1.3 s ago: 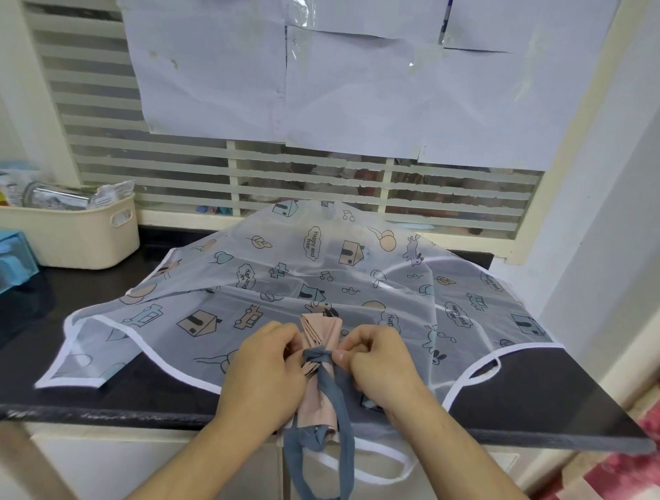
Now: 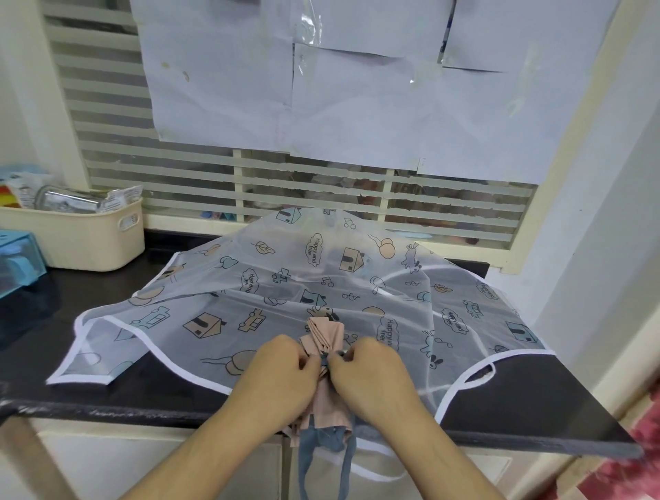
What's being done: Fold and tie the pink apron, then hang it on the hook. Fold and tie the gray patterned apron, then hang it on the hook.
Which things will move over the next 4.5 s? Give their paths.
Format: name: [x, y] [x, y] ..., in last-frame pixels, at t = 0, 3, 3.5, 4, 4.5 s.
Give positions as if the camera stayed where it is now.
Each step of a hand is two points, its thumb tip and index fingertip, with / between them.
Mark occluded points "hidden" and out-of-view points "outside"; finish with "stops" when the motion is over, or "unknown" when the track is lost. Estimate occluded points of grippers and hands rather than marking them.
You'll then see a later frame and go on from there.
pale pink apron with blue straps: [325, 381] hidden hidden outside outside

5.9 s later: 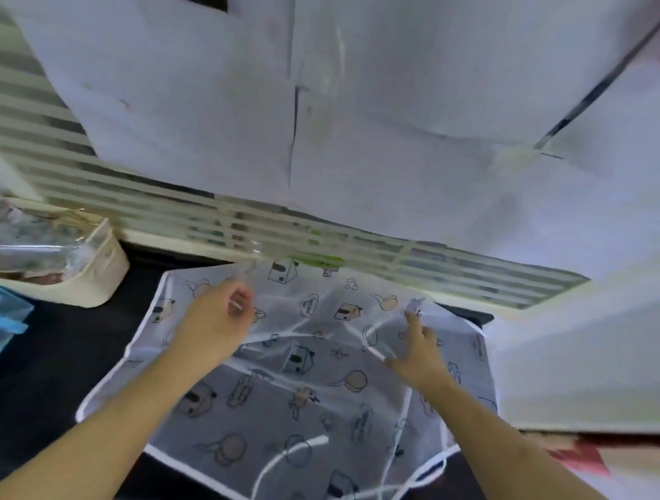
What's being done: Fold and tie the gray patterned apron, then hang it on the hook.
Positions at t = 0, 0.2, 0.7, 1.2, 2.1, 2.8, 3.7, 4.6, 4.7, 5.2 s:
gray patterned apron: [304, 376] [314, 379] [319, 388] [308, 414] [64, 81] hidden [592, 160] [564, 248] [541, 250] [537, 416]
left hand: [250, 307]/[257, 303] [282, 376]/[288, 347] [289, 439]/[296, 382] [353, 490]/[347, 447] outside unknown
right hand: [388, 361]/[406, 320] [362, 442]/[391, 373] [387, 494]/[377, 425] outside unknown

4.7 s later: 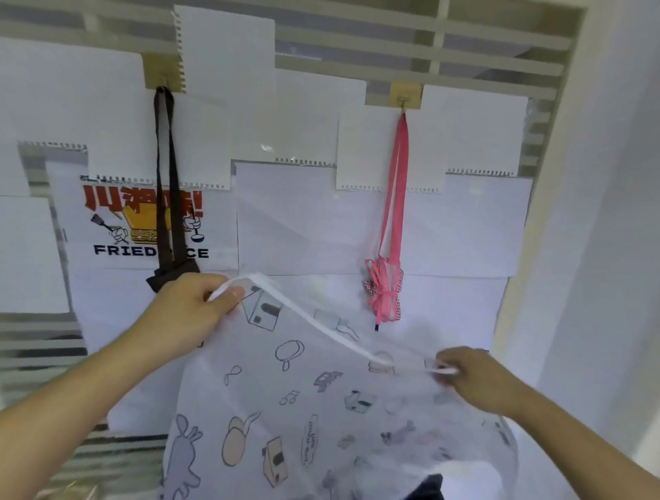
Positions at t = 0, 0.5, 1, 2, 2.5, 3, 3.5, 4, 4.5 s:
gray patterned apron: [315, 423] [335, 487] [320, 468] [299, 434] [294, 470] outside outside outside outside
left hand: [241, 287]/[236, 317] [167, 407]/[169, 420] [187, 368]/[203, 370] [149, 328]/[162, 333] [143, 349]/[157, 358] [143, 365]/[123, 385] [178, 405]/[175, 415] [219, 493]/[210, 465] outside
right hand: [445, 377]/[450, 383] [467, 413]/[464, 432] [454, 394]/[438, 395] [454, 331]/[441, 331] [468, 376]/[473, 382] [502, 419]/[513, 421] [434, 410]/[447, 421] [409, 451]/[416, 430] outside

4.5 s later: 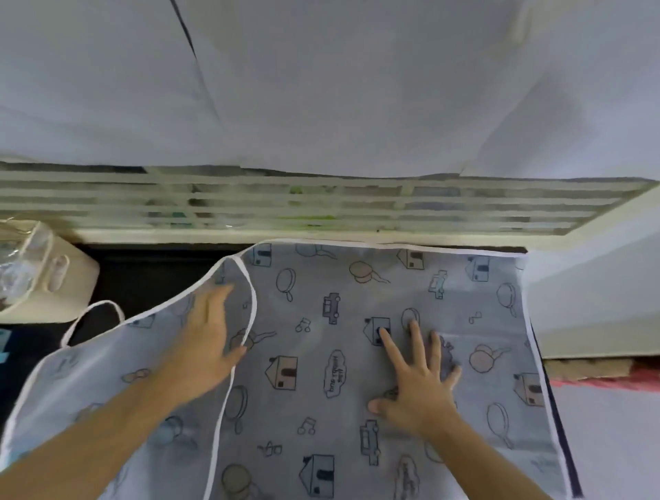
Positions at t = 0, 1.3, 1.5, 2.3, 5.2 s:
gray patterned apron: [304, 397] [296, 376] [306, 374] [332, 390] [251, 395]
left hand: [248, 351]/[236, 287] [306, 463]/[303, 375] [304, 458]/[303, 369] [395, 466]/[399, 395] [185, 492]/[194, 449]
right hand: [366, 403]/[386, 329] [454, 461]/[492, 393] [489, 471]/[560, 420] outside [568, 414]/[542, 388]

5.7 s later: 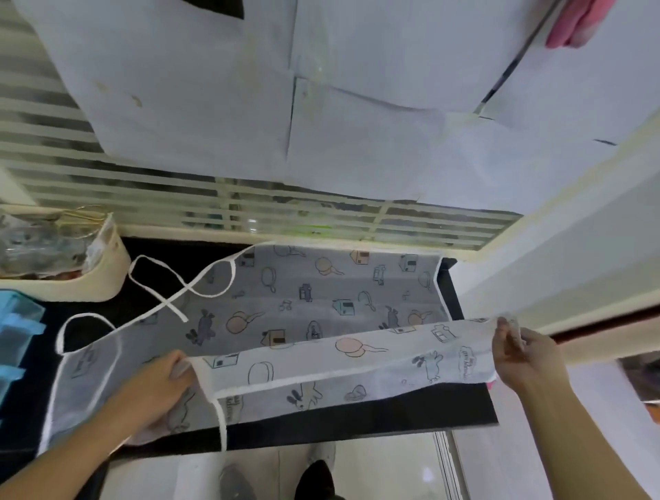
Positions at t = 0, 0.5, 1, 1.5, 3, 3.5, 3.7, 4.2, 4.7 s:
gray patterned apron: [284, 350] [303, 317] [320, 316] [325, 333] [319, 331] [310, 339] [306, 342] [315, 347] [312, 347]
left hand: [196, 370]/[190, 378] [212, 277]/[200, 286] [227, 297]/[217, 300] [263, 297]/[265, 306] [191, 401]/[171, 371] [136, 437]/[127, 417] [109, 438]/[95, 437] [110, 426]/[115, 414] [114, 383]/[126, 380]

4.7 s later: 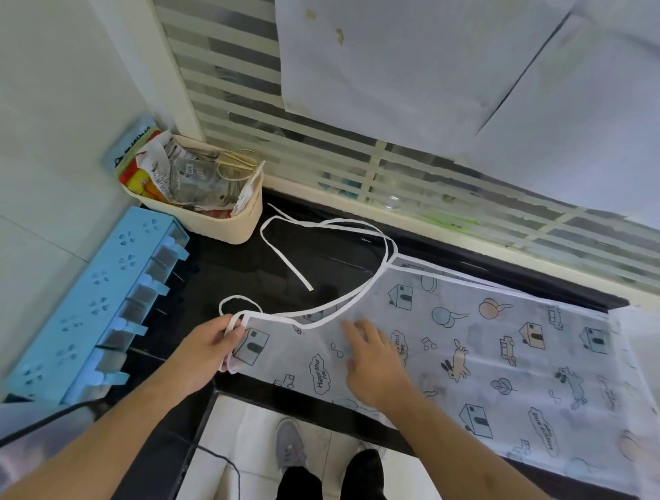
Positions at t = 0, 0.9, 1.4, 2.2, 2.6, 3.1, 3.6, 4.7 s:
gray patterned apron: [443, 361] [428, 351] [432, 349] [444, 362] [450, 367] [464, 369] [441, 365] [469, 367]
left hand: [243, 330]/[252, 329] [231, 352]/[244, 350] [230, 354]/[229, 349] [246, 384]/[244, 366] [204, 362]/[212, 357] [269, 361]/[264, 321] [340, 412]/[312, 353] [479, 437]/[480, 365]
right hand: [344, 359]/[344, 318] [342, 324]/[334, 313] [351, 312]/[344, 291] [328, 405]/[340, 377] [335, 407]/[345, 385] [354, 400]/[360, 373] [510, 466]/[535, 432] [627, 494]/outside

